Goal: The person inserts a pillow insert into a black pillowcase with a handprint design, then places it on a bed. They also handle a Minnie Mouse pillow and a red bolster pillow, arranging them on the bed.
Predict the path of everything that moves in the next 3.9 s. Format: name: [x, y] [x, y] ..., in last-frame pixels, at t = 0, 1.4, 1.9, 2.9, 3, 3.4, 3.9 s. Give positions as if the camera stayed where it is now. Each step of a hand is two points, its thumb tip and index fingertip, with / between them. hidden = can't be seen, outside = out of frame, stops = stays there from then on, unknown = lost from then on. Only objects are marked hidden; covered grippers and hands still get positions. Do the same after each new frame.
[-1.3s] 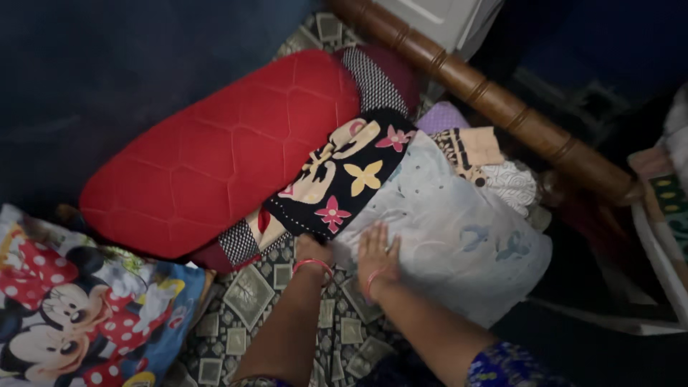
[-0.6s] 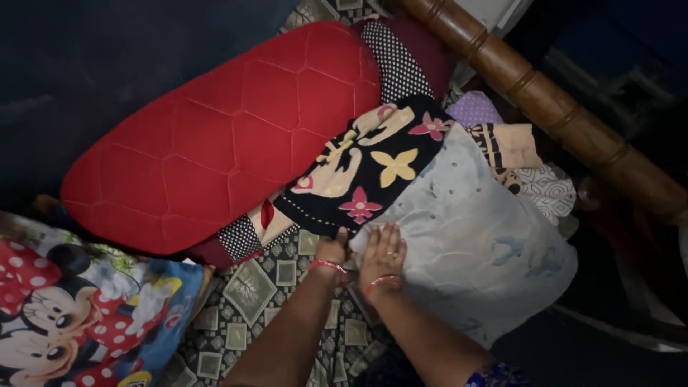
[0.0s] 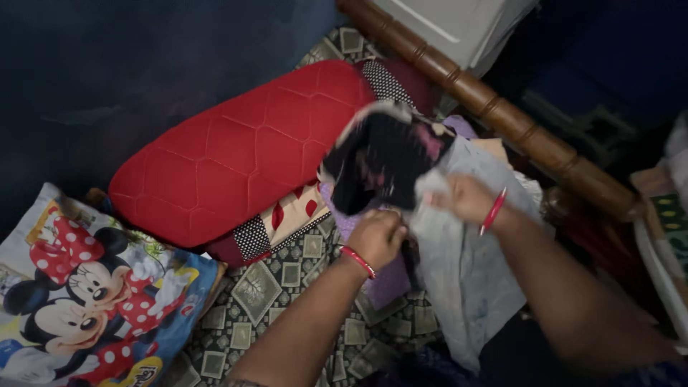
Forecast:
white quilted pillow insert with blue flowers: [473, 247] [456, 251] [430, 283] [442, 305] [436, 300] [437, 271] [447, 271]
black pillowcase with handprint-like design: [382, 159] [361, 175] [349, 185] [324, 205] [337, 205] [353, 186] [356, 189]
left hand: [403, 226]/[394, 225] [380, 260]/[366, 232] [373, 223]/[371, 198] [392, 211]/[390, 205] [409, 220]/[409, 212] [368, 229]/[369, 222] [376, 233]/[370, 226]
right hand: [427, 200]/[428, 197] [468, 189]/[468, 192] [419, 255]/[420, 233] [391, 231]/[394, 226] [416, 203]/[411, 203] [468, 215]/[487, 206] [482, 278]/[503, 247]

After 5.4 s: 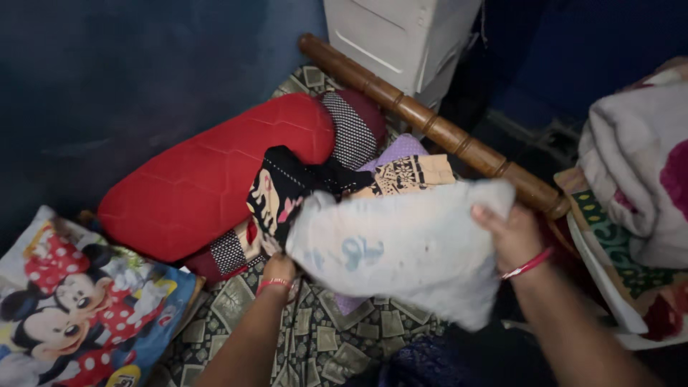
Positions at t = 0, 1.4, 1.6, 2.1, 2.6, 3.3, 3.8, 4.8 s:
white quilted pillow insert with blue flowers: [400, 247] [349, 213] [359, 208] [350, 182] [339, 147] [354, 154] [446, 95] [331, 227]
black pillowcase with handprint-like design: [285, 196] [274, 210] [271, 210] [244, 262] [252, 268] [145, 292] [285, 278] hidden
left hand: [299, 266]/[290, 258] [249, 244]/[260, 229] [249, 253]/[262, 238] [218, 219]/[216, 205] [274, 240]/[256, 190] [253, 197]/[250, 174] [241, 210]/[231, 176] [275, 221]/[275, 206]
right hand: [475, 208]/[475, 200] [393, 137]/[399, 114] [406, 129]/[415, 107] unknown

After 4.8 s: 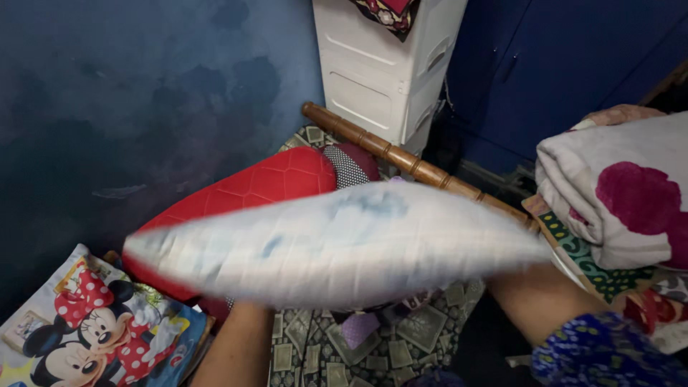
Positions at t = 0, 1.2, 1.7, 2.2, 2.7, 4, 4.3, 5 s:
white quilted pillow insert with blue flowers: [344, 245] [360, 318] [360, 315] [369, 313] [372, 320] [373, 149] [385, 203] [400, 197]
black pillowcase with handprint-like design: hidden [358, 221] [373, 232] [379, 224] [377, 238] [407, 269] [396, 288] [358, 272]
left hand: [299, 238]/[298, 227] [304, 234]/[291, 222] [307, 247]/[315, 225] [311, 236]/[316, 224] [297, 247]/[279, 219] [306, 205]/[303, 211] [294, 181]/[297, 167] [290, 183]/[294, 164]
right hand: [413, 218]/[409, 219] [425, 217]/[430, 207] [437, 228]/[437, 190] [440, 220]/[448, 170] [457, 239]/[468, 196] [430, 156]/[430, 135] [440, 174]/[435, 157] [471, 170]/[451, 132]

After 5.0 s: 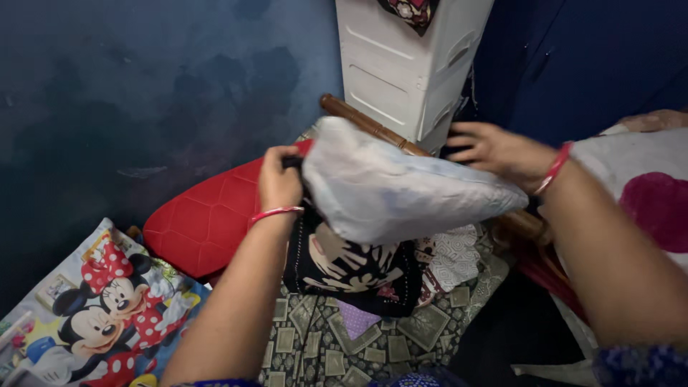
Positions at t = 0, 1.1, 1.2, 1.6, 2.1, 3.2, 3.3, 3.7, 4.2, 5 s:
white quilted pillow insert with blue flowers: [398, 191] [388, 132] [409, 117] [421, 236] [414, 246] [408, 244] [408, 244] [414, 236] [419, 235] [406, 247]
black pillowcase with handprint-like design: [349, 263] [330, 237] [318, 220] [278, 177] [309, 207] [305, 215] [305, 214] [308, 201] [309, 199] [301, 191]
left hand: [289, 171]/[293, 152] [278, 146]/[277, 123] [269, 104]/[246, 71] [372, 212]/[370, 194] [359, 280]/[358, 271] [356, 272]/[353, 267] [354, 270]/[350, 264] [362, 249]/[354, 239] [358, 244]/[353, 229] [351, 218]/[343, 214]
right hand: [468, 168]/[454, 128] [435, 75]/[427, 69] [482, 46]/[468, 36] [472, 216]/[469, 211] [414, 259]/[411, 244] [380, 292]/[378, 262] [380, 289]/[376, 260] [367, 280]/[371, 243] [380, 268]/[379, 244] [395, 224]/[402, 213]

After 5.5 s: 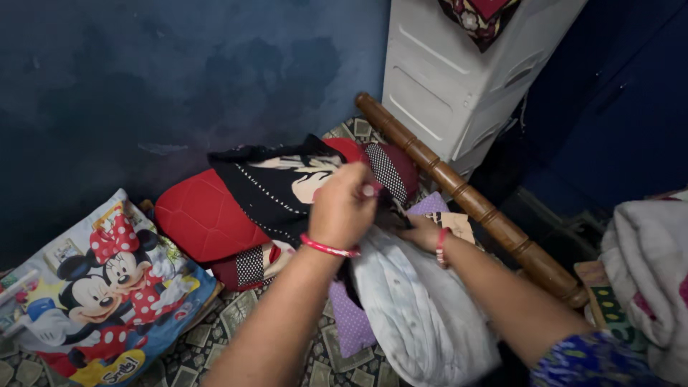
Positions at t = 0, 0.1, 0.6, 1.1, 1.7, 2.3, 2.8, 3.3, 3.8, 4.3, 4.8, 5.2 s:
white quilted pillow insert with blue flowers: [419, 306] [416, 305] [361, 326] [355, 339] [396, 116] [445, 48] [405, 109] hidden hidden hidden hidden hidden
black pillowcase with handprint-like design: [288, 188] [270, 193] [359, 243] [355, 252] [373, 214] [379, 176] [370, 86] [387, 190] [387, 190] [387, 190] [387, 190] [380, 193]
left hand: [368, 188]/[367, 182] [343, 173]/[343, 166] [295, 241]/[284, 233] [275, 273]/[272, 267] [221, 119]/[222, 111] [184, 63]/[193, 53] [190, 126]/[200, 105] [354, 330]/[356, 314] [365, 335]/[366, 319] [383, 335]/[385, 318] [400, 338]/[401, 323] [394, 254]/[399, 225]
right hand: [393, 233]/[389, 221] [403, 234]/[405, 237] [423, 281]/[431, 281] [455, 313]/[462, 303] [512, 96]/[512, 83] outside/[552, 5] [569, 48]/[562, 44] [462, 273]/[463, 268] [433, 322]/[437, 308] [437, 330]/[442, 316] [450, 345]/[451, 332] [441, 313]/[443, 297]

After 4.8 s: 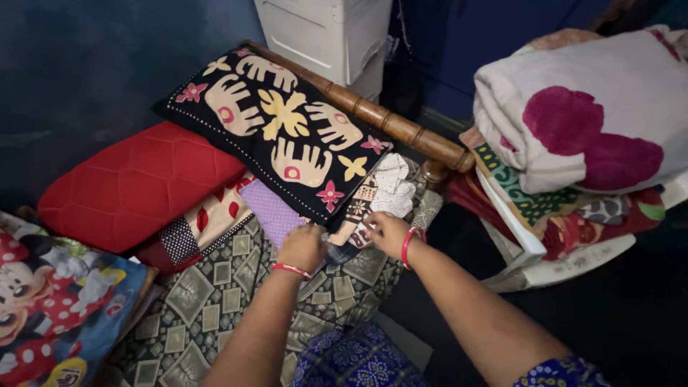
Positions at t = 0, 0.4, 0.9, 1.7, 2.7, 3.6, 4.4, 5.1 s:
black pillowcase with handprint-like design: [282, 120] [275, 127] [279, 124] [288, 130] [283, 133] [278, 133] [275, 136] [282, 141]
left hand: [323, 243]/[322, 232] [300, 176]/[296, 148] [307, 177]/[306, 147] [296, 207]/[295, 178] [304, 214]/[293, 173] [305, 215]/[294, 176] [321, 190]/[315, 157] [319, 202]/[317, 166]
right hand: [368, 235]/[367, 225] [354, 212]/[353, 198] [325, 210]/[343, 189] [326, 212]/[335, 209] [340, 226]/[346, 218] [306, 244]/[310, 243] [356, 241]/[357, 237] [368, 199]/[372, 195]

